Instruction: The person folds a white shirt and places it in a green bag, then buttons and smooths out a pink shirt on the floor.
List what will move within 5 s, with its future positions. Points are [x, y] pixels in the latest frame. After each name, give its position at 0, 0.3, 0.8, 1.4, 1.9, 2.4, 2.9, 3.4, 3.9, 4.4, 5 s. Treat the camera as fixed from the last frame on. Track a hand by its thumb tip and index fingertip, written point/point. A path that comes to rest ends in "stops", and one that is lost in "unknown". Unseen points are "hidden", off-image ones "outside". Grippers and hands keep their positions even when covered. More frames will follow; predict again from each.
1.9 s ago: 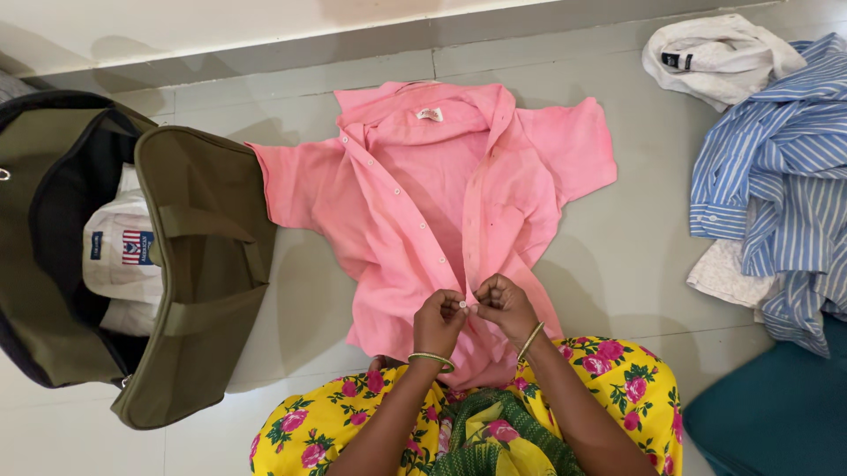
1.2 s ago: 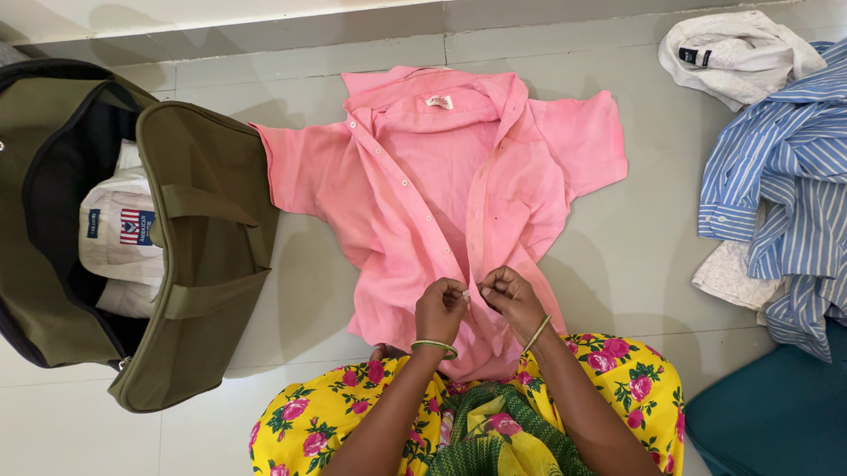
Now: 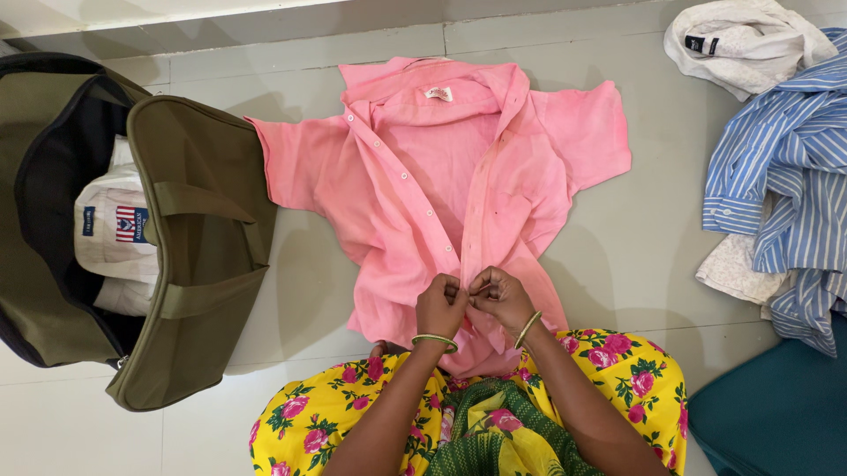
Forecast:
pink short-sleeved shirt: [453, 205] [451, 205] [453, 206] [453, 209] [452, 211] [453, 214] [455, 233] [456, 228] [456, 229] [456, 235] [454, 236]
left hand: [464, 290]/[457, 286] [462, 290]/[451, 282] [461, 290]/[447, 284] [460, 293]/[442, 283] [464, 291]/[447, 280] [443, 304]/[431, 266] [449, 364]/[441, 318] [450, 288]/[450, 279] [452, 295]/[448, 291] [451, 298]/[448, 297] [453, 291]/[449, 287]
right hand: [474, 302]/[476, 288] [472, 296]/[475, 285] [467, 302]/[470, 289] [462, 306]/[470, 295] [475, 297]/[482, 288] [502, 298]/[502, 265] [513, 335]/[511, 306] [470, 296]/[463, 280] [463, 300]/[461, 291] [464, 310]/[462, 297] [478, 292]/[481, 287]

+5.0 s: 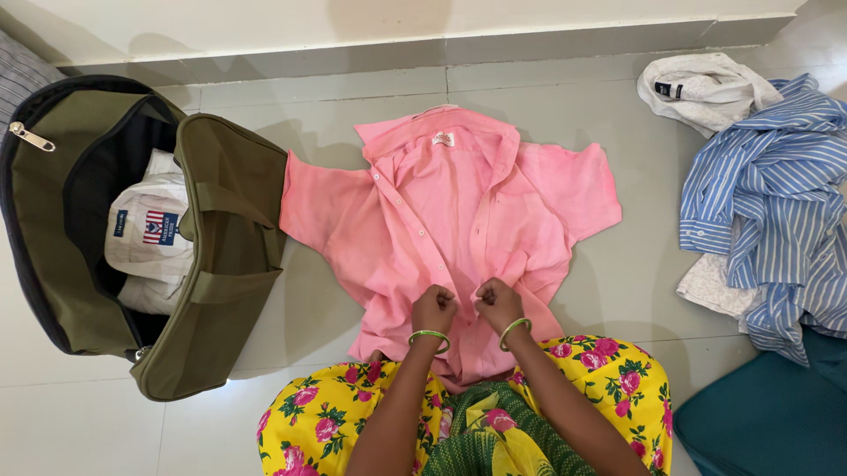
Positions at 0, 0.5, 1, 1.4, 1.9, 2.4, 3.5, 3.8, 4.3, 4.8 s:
pink short-sleeved shirt: [454, 249] [456, 248] [456, 247] [457, 247] [457, 247] [456, 247] [457, 253] [458, 273] stops
left hand: [453, 300]/[449, 296] [464, 295]/[460, 293] [464, 296]/[461, 293] [461, 296]/[460, 293] [463, 294]/[458, 294] [459, 290]/[453, 291] [462, 317]/[453, 292] [464, 350]/[456, 322] [451, 313]/[448, 303] [450, 308]/[448, 309]
right hand: [476, 302]/[479, 297] [476, 303]/[484, 292] [475, 304]/[483, 289] [475, 299]/[483, 288] [465, 303]/[475, 296] [465, 300]/[474, 293] [469, 317]/[461, 300] [470, 339]/[466, 331] [460, 322]/[454, 301] [470, 313]/[476, 311]

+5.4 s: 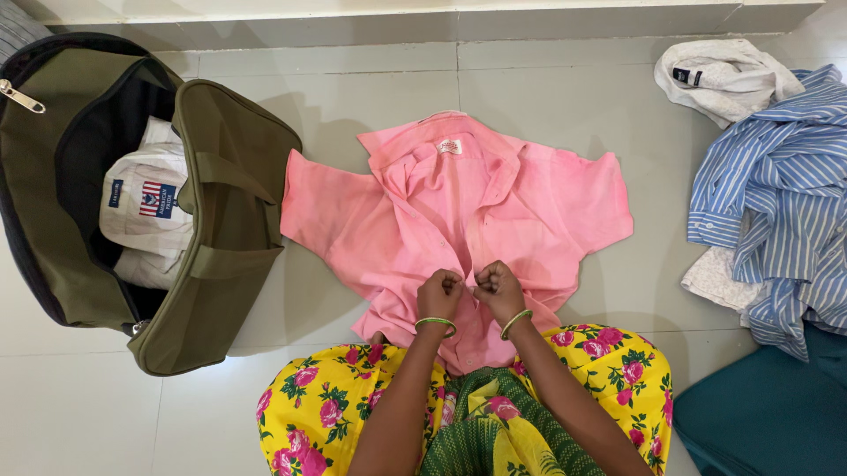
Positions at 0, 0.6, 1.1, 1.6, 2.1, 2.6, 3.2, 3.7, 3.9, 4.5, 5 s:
pink short-sleeved shirt: [458, 253] [458, 252] [458, 252] [458, 251] [458, 251] [457, 252] [458, 257] [461, 282] [461, 280] stops
left hand: [460, 282]/[457, 279] [465, 284]/[461, 281] [462, 284]/[461, 281] [469, 282]/[461, 280] [460, 281]/[454, 281] [463, 282]/[458, 280] [462, 306]/[455, 275] [466, 332]/[455, 313] [437, 298]/[435, 292] [445, 291]/[440, 290] [451, 283]/[449, 277]
right hand: [471, 289]/[483, 278] [475, 287]/[486, 276] [477, 284]/[486, 275] [473, 290]/[478, 280] [467, 289]/[476, 283] [475, 289]/[481, 283] [471, 305]/[462, 278] [472, 315]/[468, 310] [467, 314]/[458, 296] [471, 300]/[473, 295] [484, 289]/[496, 278]

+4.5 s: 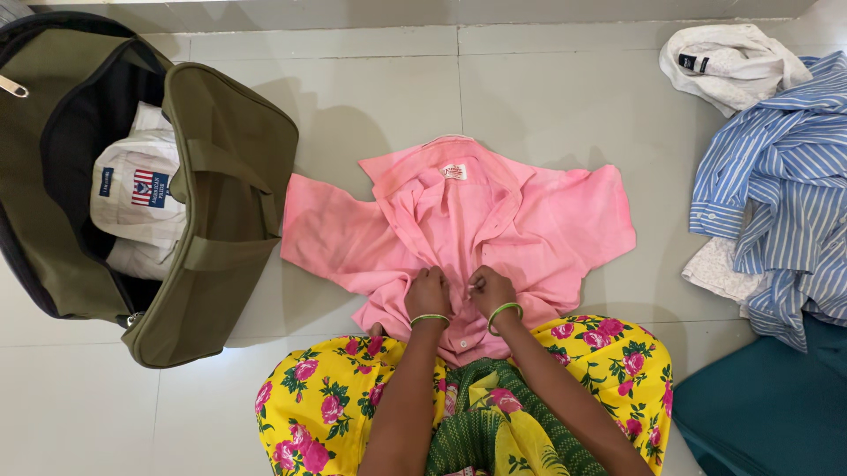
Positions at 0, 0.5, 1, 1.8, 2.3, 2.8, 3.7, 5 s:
pink short-sleeved shirt: [459, 264] [461, 263] [462, 261] [462, 262] [462, 262] [461, 262] [460, 267] [439, 270]
left hand: [445, 279]/[440, 278] [451, 270]/[449, 265] [464, 273]/[464, 269] [466, 276]/[465, 273] [467, 275]/[460, 274] [464, 274]/[456, 272] [445, 291]/[431, 275] [406, 273]/[401, 278]
right hand: [470, 288]/[473, 284] [484, 278]/[496, 266] [482, 277]/[492, 268] [478, 281]/[486, 271] [473, 284]/[480, 274] [474, 277]/[481, 271] [479, 293]/[477, 272] [451, 279]/[454, 280]

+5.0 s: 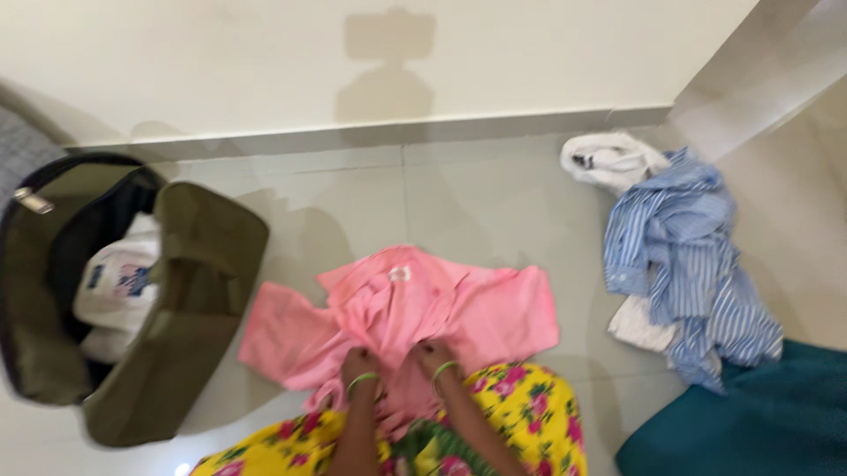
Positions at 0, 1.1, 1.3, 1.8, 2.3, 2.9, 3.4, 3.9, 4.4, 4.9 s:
left hand: [369, 342]/[366, 348] [397, 354]/[392, 347] [405, 355]/[401, 350] [405, 350]/[402, 347] [406, 350]/[402, 346] [402, 350]/[399, 345] [411, 348]/[403, 348] [405, 349]/[398, 344] [403, 348]/[392, 340] [401, 347]/[389, 340]
right hand: [410, 344]/[414, 346] [431, 350]/[433, 345] [427, 351]/[433, 350] [416, 353]/[421, 353] [420, 354]/[423, 351] [419, 360]/[419, 353] [418, 351]/[420, 350] [415, 359]/[417, 355] [412, 365]/[416, 359] [414, 354]/[414, 350]

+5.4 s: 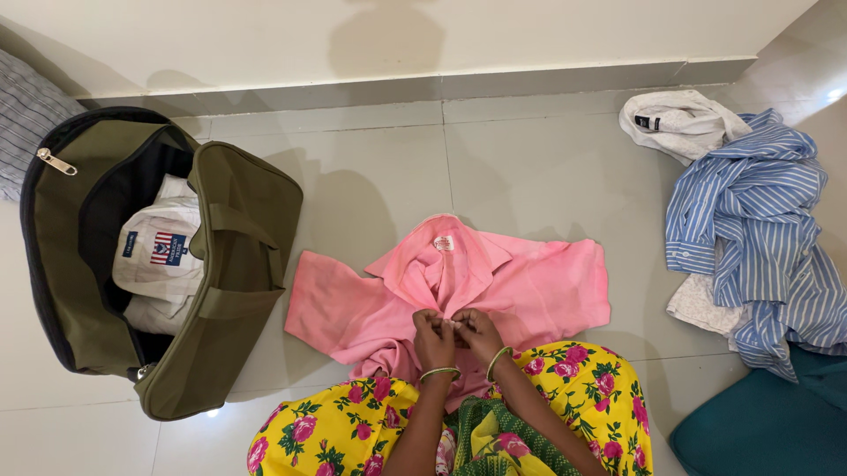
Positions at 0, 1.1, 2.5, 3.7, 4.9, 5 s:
left hand: [446, 320]/[433, 314] [424, 325]/[415, 322] [448, 312]/[443, 312] [455, 314]/[452, 315] [465, 323]/[453, 326] [465, 325]/[452, 327]
right hand: [456, 324]/[453, 320] [473, 314]/[472, 314] [481, 309]/[480, 303] [471, 321]/[468, 313] [467, 332]/[466, 326] [469, 333]/[464, 326]

